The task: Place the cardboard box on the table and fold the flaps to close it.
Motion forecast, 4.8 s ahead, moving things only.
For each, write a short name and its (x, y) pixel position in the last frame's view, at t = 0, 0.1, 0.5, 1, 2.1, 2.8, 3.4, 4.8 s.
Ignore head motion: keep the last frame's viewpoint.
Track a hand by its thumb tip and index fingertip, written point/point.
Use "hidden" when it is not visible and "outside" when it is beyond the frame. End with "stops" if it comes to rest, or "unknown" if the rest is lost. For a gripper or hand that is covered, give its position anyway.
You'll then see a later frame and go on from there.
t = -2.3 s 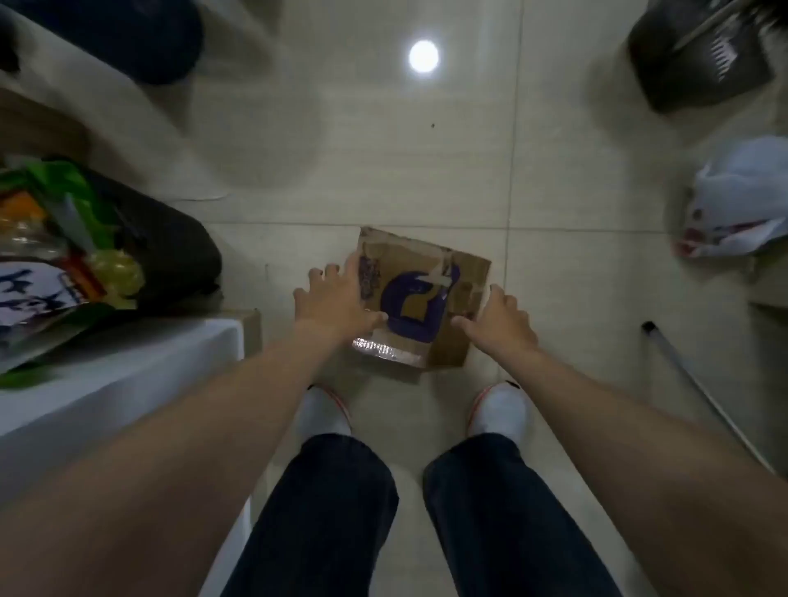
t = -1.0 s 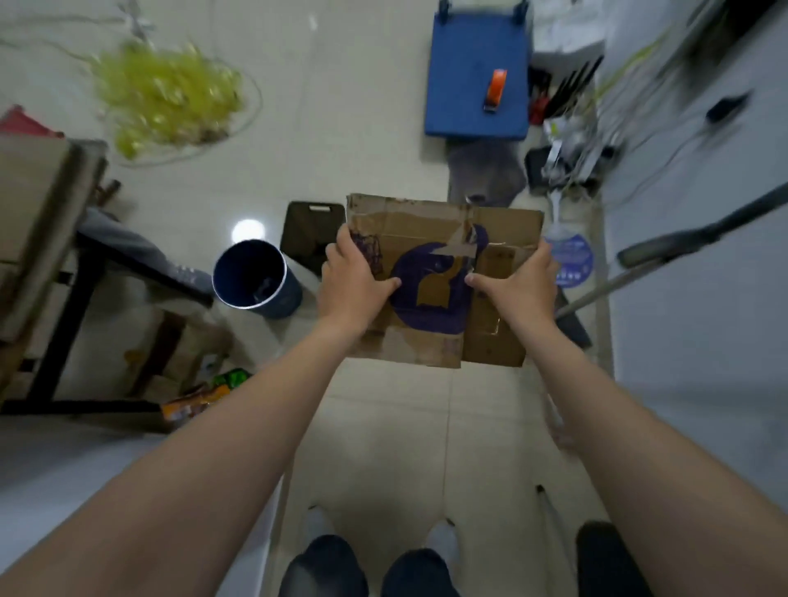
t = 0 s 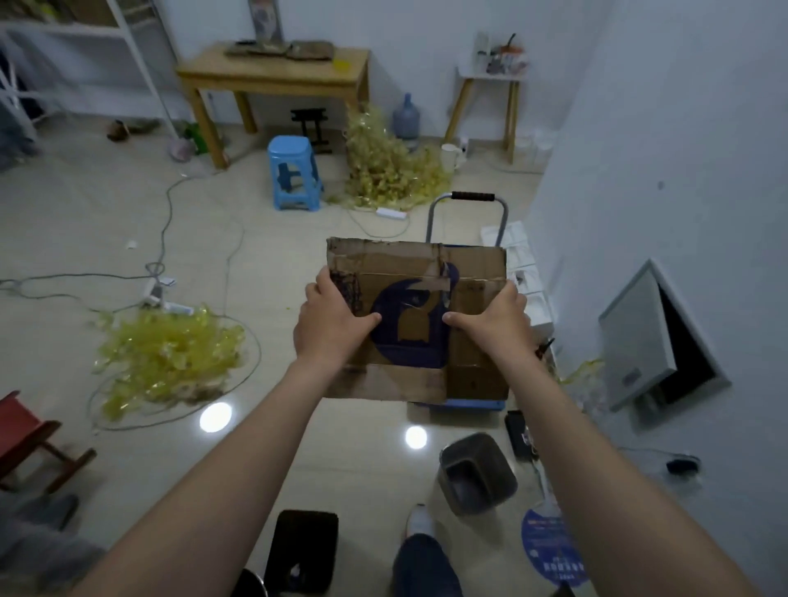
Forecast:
cardboard box with purple logo: (416, 321) (406, 280) (349, 183) (287, 104) (198, 46) (193, 27) (229, 21) (300, 74)
left hand: (382, 314)/(326, 269) (377, 275)/(323, 235) (324, 179)/(275, 154) (266, 98)/(231, 80) (185, 44)/(159, 34) (180, 23)/(163, 14) (215, 16)/(208, 10) (289, 72)/(284, 71)
right hand: (442, 314)/(508, 281) (431, 274)/(488, 247) (364, 172)/(403, 152) (298, 95)/(331, 84) (206, 41)/(225, 27) (200, 25)/(219, 18) (234, 18)/(250, 17) (305, 70)/(321, 69)

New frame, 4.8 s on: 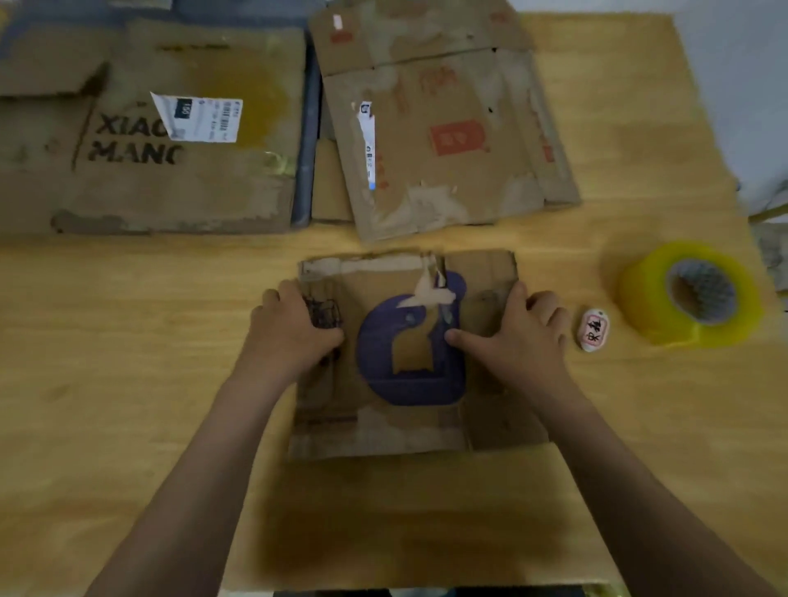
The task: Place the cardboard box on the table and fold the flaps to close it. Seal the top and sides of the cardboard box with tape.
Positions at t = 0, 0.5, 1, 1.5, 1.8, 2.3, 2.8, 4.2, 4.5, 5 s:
cardboard box with purple logo: (415, 353) (431, 532) outside outside outside outside outside outside (439, 543) (476, 557)
left hand: (343, 333)/(301, 303) (343, 352)/(300, 313) (342, 490)/(288, 451) (227, 472)/(323, 460) (280, 448)/(326, 418) (335, 507)/(318, 394) (364, 492)/(265, 341) (341, 379)/(321, 324) (358, 364)/(334, 314) (465, 361)/(460, 366)
right hand: (443, 331)/(521, 282) (484, 432)/(511, 329) (520, 483)/(621, 394) (564, 471)/(590, 462) (560, 471)/(556, 496) (551, 500)/(554, 475) (522, 461)/(565, 377) (526, 358)/(516, 334) (505, 348)/(498, 335) (694, 350)/(675, 307)

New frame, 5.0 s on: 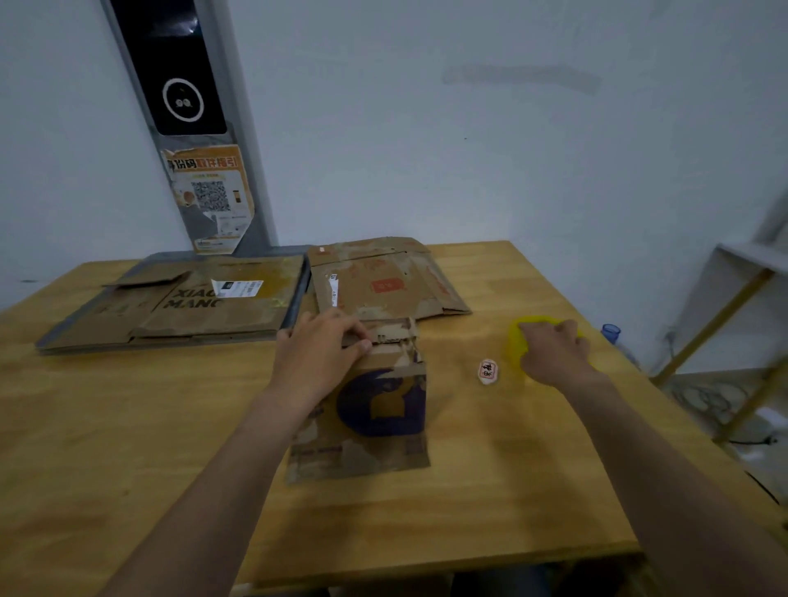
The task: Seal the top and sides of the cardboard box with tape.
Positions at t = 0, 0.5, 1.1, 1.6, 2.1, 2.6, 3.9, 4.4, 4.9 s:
cardboard box with purple logo: (363, 394) (361, 397) (343, 404) stops
yellow packing tape roll: (539, 345) (494, 328) (344, 314) (345, 294) (350, 291) (373, 308) (435, 303) (403, 313) (402, 312)
left hand: (370, 336)/(367, 338) (369, 336)/(368, 334) (311, 275)/(325, 269) (298, 270)/(301, 272) (282, 286)/(293, 291) (311, 291)/(303, 283) (257, 313)/(249, 319) (245, 353)/(242, 361) (269, 375)/(266, 387)
right hand: (538, 357)/(522, 339) (487, 318)/(489, 325) (320, 294)/(326, 296) (309, 278)/(328, 216) (358, 314)/(375, 275) (380, 315)/(406, 268) (451, 289)/(456, 263) (424, 307)/(433, 284) (425, 305)/(433, 282)

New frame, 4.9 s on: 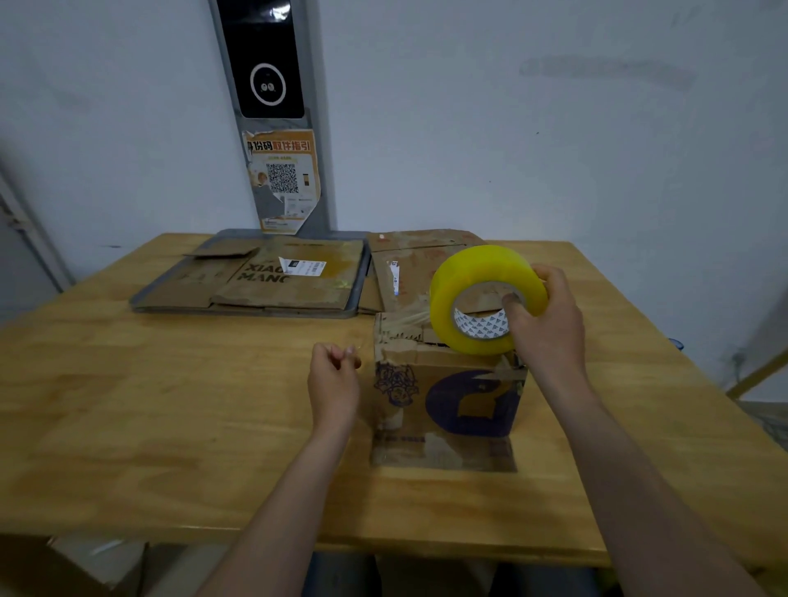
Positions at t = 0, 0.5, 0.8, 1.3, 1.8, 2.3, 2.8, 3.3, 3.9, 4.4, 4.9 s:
cardboard box with purple logo: (446, 390) (446, 390) (447, 394) (426, 389) (421, 389) (428, 388) (431, 389) (429, 387) (419, 385) (412, 378) (417, 352)
yellow packing tape roll: (488, 299) (487, 299) (488, 299) (466, 300) (457, 295) (522, 305) (541, 350) (527, 359) (520, 360) (511, 402) (458, 411)
left hand: (344, 349)/(343, 360) (364, 357)/(354, 372) (413, 338)/(385, 288) (412, 367)/(394, 291) (411, 364)/(388, 298) (413, 365)/(393, 301) (415, 365)/(392, 304) (394, 357)/(373, 310) (501, 367)/(463, 324) (457, 369)/(466, 340) (411, 353)/(438, 336)
right hand: (509, 295)/(520, 273) (507, 295)/(521, 273) (507, 299)/(520, 272) (485, 294)/(501, 273) (476, 286)/(484, 249) (559, 294)/(521, 242) (577, 339)/(532, 294) (562, 355)/(523, 305) (550, 356)/(516, 309) (504, 412)/(501, 325) (453, 384)/(441, 349)

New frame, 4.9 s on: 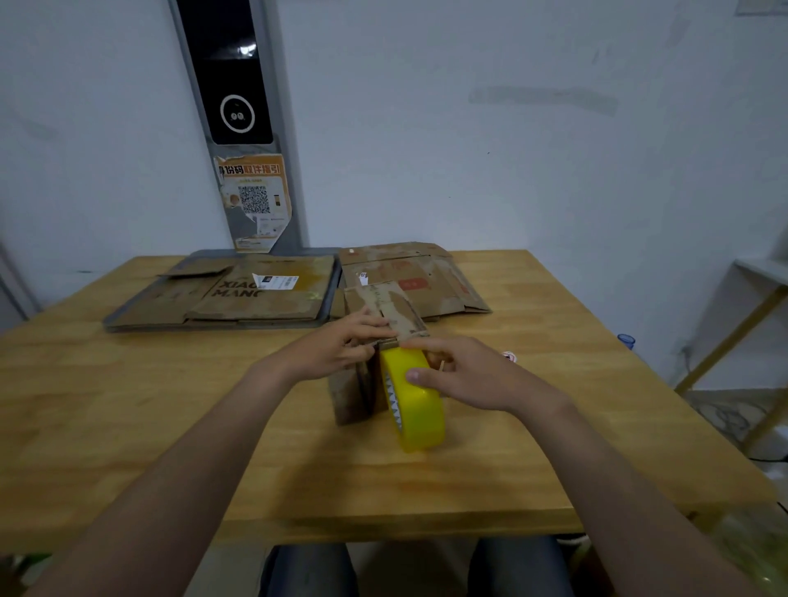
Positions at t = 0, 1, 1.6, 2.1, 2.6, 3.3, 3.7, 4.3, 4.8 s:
cardboard box with purple logo: (376, 345) (391, 335) (389, 336) (389, 335) stops
yellow packing tape roll: (414, 395) (373, 383) (370, 414) (377, 405) (372, 417) (382, 413) (383, 417) stops
small white box cutter: (508, 358) (508, 358) (508, 358) (508, 358) (508, 358) (508, 358) (490, 376) (493, 377) (477, 341)
left hand: (373, 349)/(397, 332) (379, 344)/(368, 339) (386, 354)/(388, 372) (381, 349)/(389, 359) (378, 357)/(387, 380) (394, 355)/(396, 369) (392, 360)/(396, 377) stops
right hand: (408, 370)/(398, 342) (371, 328)/(375, 307) (370, 330)/(375, 305) (368, 340)/(376, 305) (372, 347)/(377, 305) (509, 350)/(481, 341) (490, 378)/(483, 370) (495, 377)/(488, 375) (470, 326)/(468, 339)

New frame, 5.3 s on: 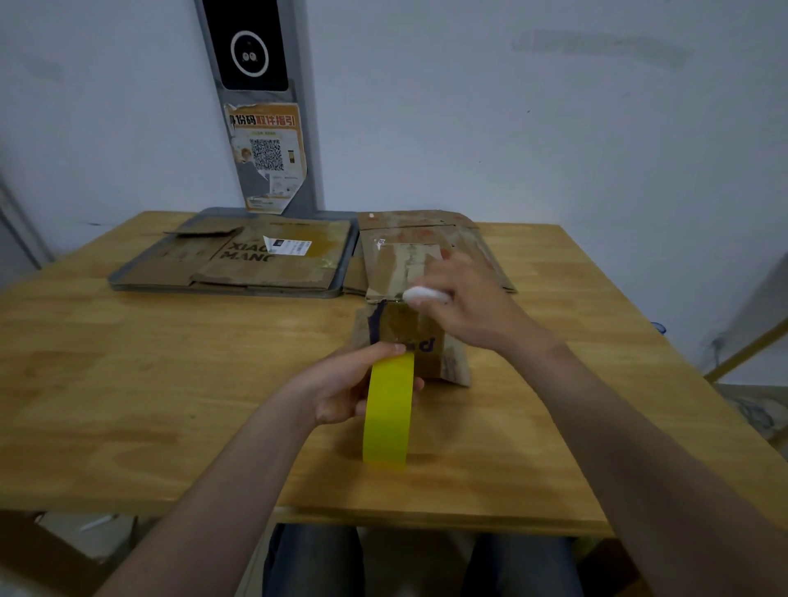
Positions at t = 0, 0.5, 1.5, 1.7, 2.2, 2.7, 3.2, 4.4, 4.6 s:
cardboard box with purple logo: (406, 314) (404, 319) (405, 321) (406, 320) (413, 318) (412, 318) (407, 317) (417, 332) (417, 332)
yellow packing tape roll: (389, 409) (398, 411) (341, 423) (312, 363) (344, 334) (344, 333) (341, 331) (384, 316) (399, 334)
small white box cutter: (425, 297) (401, 328) (426, 337) (426, 341) (484, 311) (489, 367) hidden hidden hidden
left hand: (406, 349)/(407, 358) (409, 353)/(413, 361) (361, 363)/(365, 360) (337, 307)/(324, 308) (393, 296)/(361, 281) (390, 299)/(359, 284) (390, 298)/(360, 283) (385, 271)/(393, 248) (392, 275)/(411, 261)
right hand: (412, 297)/(411, 305) (392, 331)/(405, 334) (420, 341)/(430, 340) (416, 344)/(431, 343) (471, 306)/(477, 312) (450, 286)/(433, 278) (391, 350)/(400, 290) (372, 302)/(363, 305) (383, 302)/(370, 317)

